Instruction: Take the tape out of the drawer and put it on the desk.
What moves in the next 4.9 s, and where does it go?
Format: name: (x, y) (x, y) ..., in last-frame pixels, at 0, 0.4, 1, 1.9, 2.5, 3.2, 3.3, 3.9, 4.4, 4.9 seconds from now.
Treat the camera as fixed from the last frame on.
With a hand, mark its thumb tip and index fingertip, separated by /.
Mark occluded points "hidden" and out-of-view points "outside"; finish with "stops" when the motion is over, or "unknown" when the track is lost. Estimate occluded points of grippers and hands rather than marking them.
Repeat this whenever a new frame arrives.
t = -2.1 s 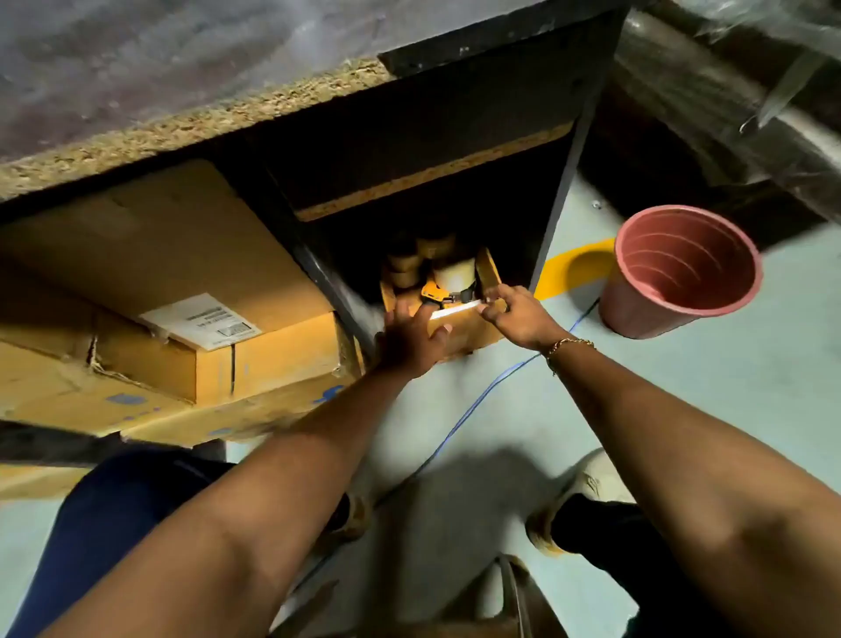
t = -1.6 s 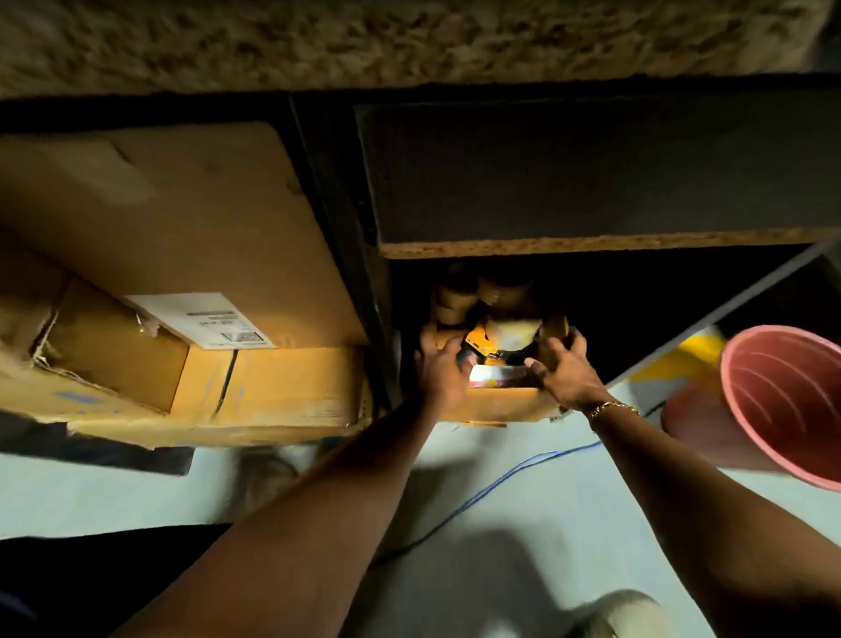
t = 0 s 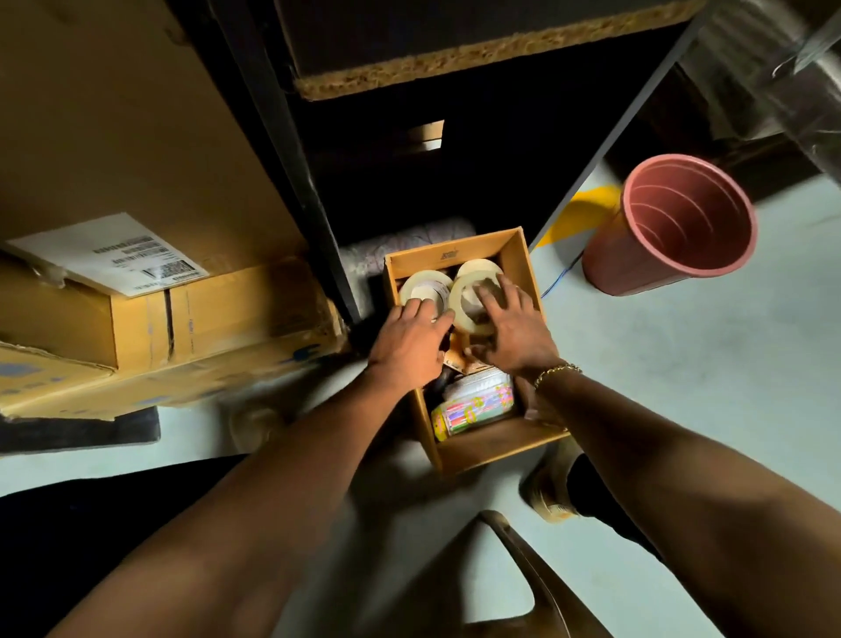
clear tape roll with white printed core: (426, 293) (433, 296) (448, 295) hidden outside outside stops
clear tape roll with brown core: (478, 303) (481, 303) (518, 314) outside outside outside stops
yellow label roll: (495, 345) (495, 345) (495, 345) (495, 345) (495, 345) (495, 345) (495, 345) (495, 342) (483, 335) (489, 369)
left hand: (443, 351)/(450, 309) (431, 325)/(452, 277) (453, 336)/(473, 267) unknown
right hand: (471, 351)/(482, 286) (471, 330)/(481, 266) (501, 343)/(516, 277) unknown

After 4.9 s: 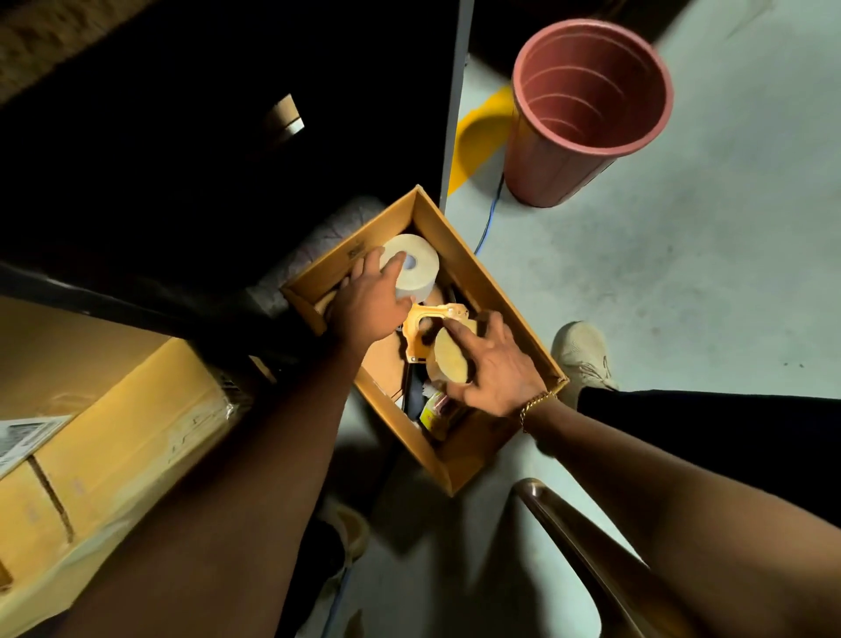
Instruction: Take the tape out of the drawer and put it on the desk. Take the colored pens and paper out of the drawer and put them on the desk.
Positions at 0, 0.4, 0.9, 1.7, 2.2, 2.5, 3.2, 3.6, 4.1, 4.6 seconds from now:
white label roll: (410, 264) (415, 264) (418, 279) (410, 290) hidden hidden hidden hidden hidden hidden
yellow label roll: (453, 354) (459, 376) (458, 366) (501, 344) hidden hidden hidden hidden hidden hidden
left hand: (410, 297)/(399, 254) (437, 300)/(418, 238) (433, 305)/(408, 250) (446, 361)/(405, 227) unknown
right hand: (445, 388)/(448, 318) (453, 404)/(461, 333) (448, 396)/(458, 325) (496, 374)/(488, 287) unknown

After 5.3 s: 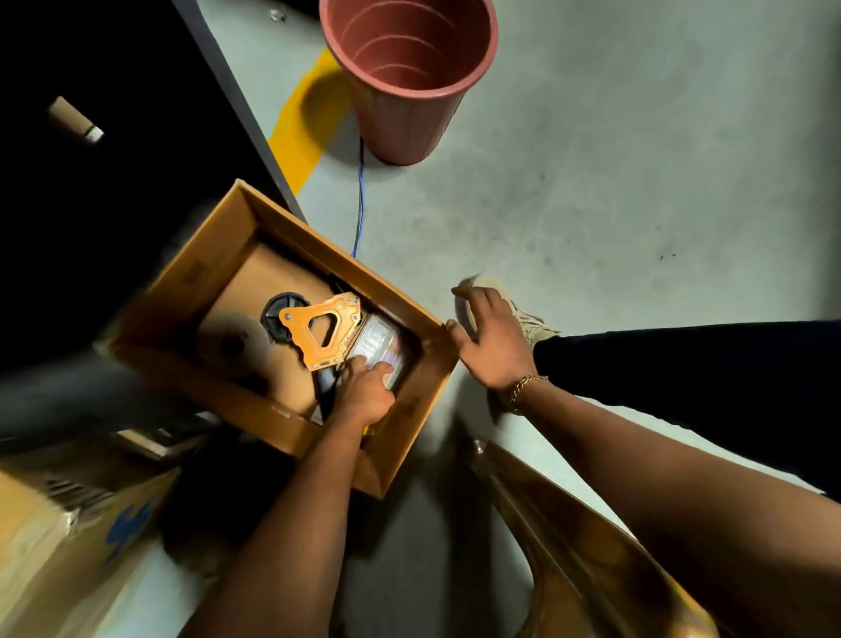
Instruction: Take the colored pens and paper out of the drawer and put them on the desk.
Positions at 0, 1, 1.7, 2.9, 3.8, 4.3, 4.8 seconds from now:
pack of colored pens: (377, 358) (335, 387) hidden hidden hidden hidden hidden
stack of printed paper slips: (371, 389) (371, 389) (371, 389) (371, 389) (383, 345) (374, 345) (381, 349)
left hand: (386, 394)/(392, 370) (327, 401)/(361, 370) unknown
right hand: (450, 322)/(456, 291) (426, 332)/(419, 307) unknown

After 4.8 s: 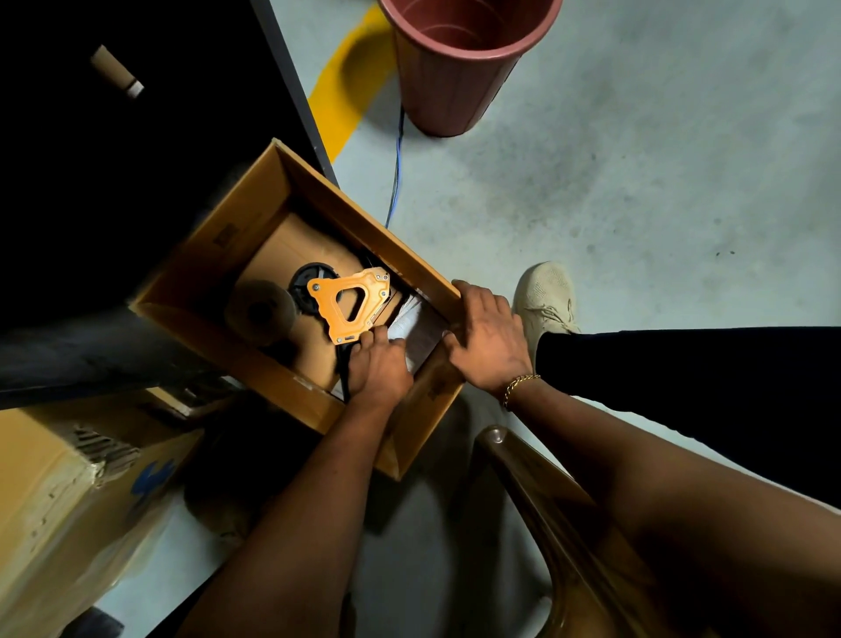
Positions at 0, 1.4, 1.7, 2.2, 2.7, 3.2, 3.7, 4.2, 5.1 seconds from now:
stack of printed paper slips: (407, 329) (406, 334) (377, 353) (99, 512) hidden hidden hidden hidden hidden
left hand: (405, 367)/(396, 341) (398, 362)/(411, 337) (355, 370)/(379, 348) outside/(82, 512) unknown
right hand: (445, 334)/(458, 279) (444, 338)/(458, 280) (443, 347)/(461, 280) outside/(209, 603) unknown

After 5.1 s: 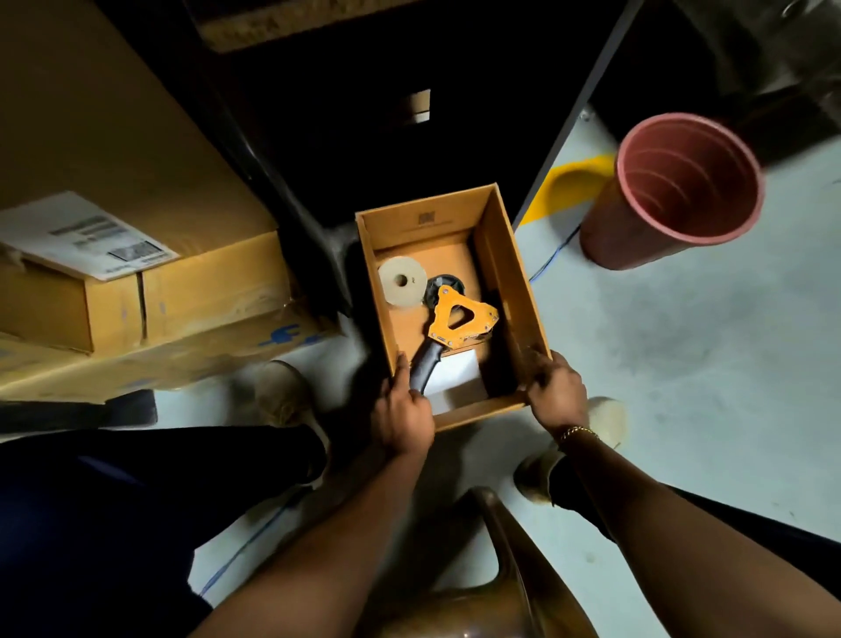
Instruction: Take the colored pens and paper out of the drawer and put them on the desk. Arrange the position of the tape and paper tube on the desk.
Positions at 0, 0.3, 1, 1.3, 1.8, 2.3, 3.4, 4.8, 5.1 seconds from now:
open cardboard box drawer: (449, 308) (434, 269) (412, 214) (411, 206) (413, 211) (371, 277) hidden hidden hidden
left hand: (409, 389)/(401, 351) (387, 333)/(374, 295) (375, 235)/(348, 200) (367, 216)/(354, 201) (381, 241)/(358, 208) (265, 212)/(253, 107) unknown
right hand: (534, 386)/(529, 356) (521, 323)/(511, 293) (463, 205)/(473, 168) (458, 189)/(470, 154) (472, 226)/(486, 186) (363, 161)/(342, 95) unknown

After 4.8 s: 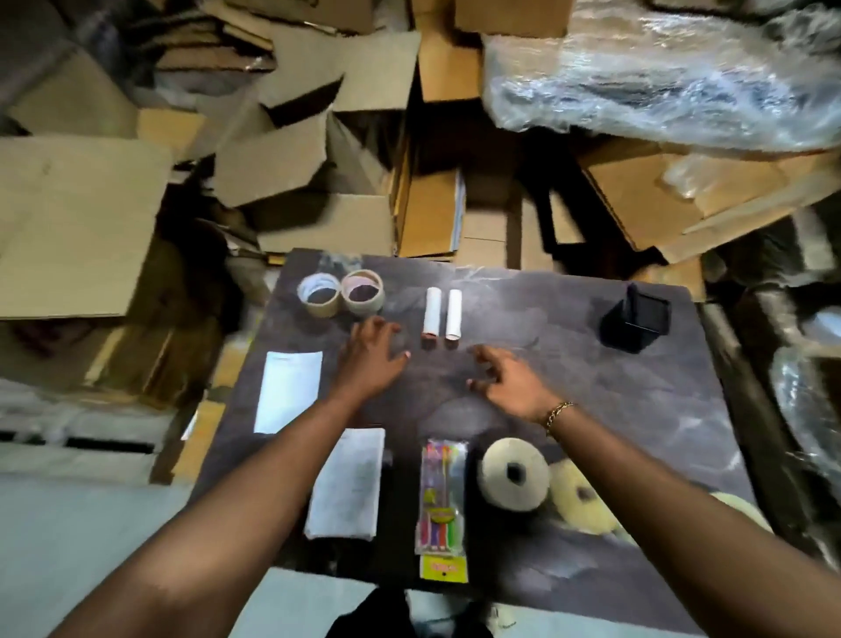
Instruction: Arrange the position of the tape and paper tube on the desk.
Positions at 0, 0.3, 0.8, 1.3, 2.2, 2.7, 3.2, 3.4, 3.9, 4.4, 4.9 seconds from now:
clear tape roll with white printed core: (651, 512) (651, 512) (651, 512) (651, 512) (651, 512) (656, 512) (660, 443) (547, 403) (318, 317) (303, 283) (298, 283)
clear tape roll with brown core: (744, 510) (744, 510) (744, 510) (744, 510) (744, 510) (725, 535) (728, 456) (619, 410) (385, 315) (352, 285) (353, 286)
thin brown tape roll: (319, 293) (319, 293) (327, 292) (487, 353) (657, 436) stops
thin whitish tape roll: (363, 291) (363, 291) (364, 291) (545, 370) (719, 460) stops
left hand: (407, 354)/(396, 330) (330, 314)/(316, 282) (339, 307)/(327, 268) (495, 379)/(480, 320) (703, 499)/(691, 441) (664, 562)/(694, 489) (691, 500)/(678, 405) (577, 446)/(552, 367) (339, 341)/(317, 290) (320, 309)/(305, 264) (406, 321)/(411, 294)
right hand: (466, 389)/(466, 358) (367, 322)/(375, 283) (352, 312)/(355, 268) (530, 390)/(566, 345) (739, 493)/(761, 460) (711, 567)/(735, 501) (708, 485)/(745, 426) (603, 440)/(628, 376) (366, 339)/(388, 287) (330, 307)/(359, 263) (445, 317)/(459, 303)

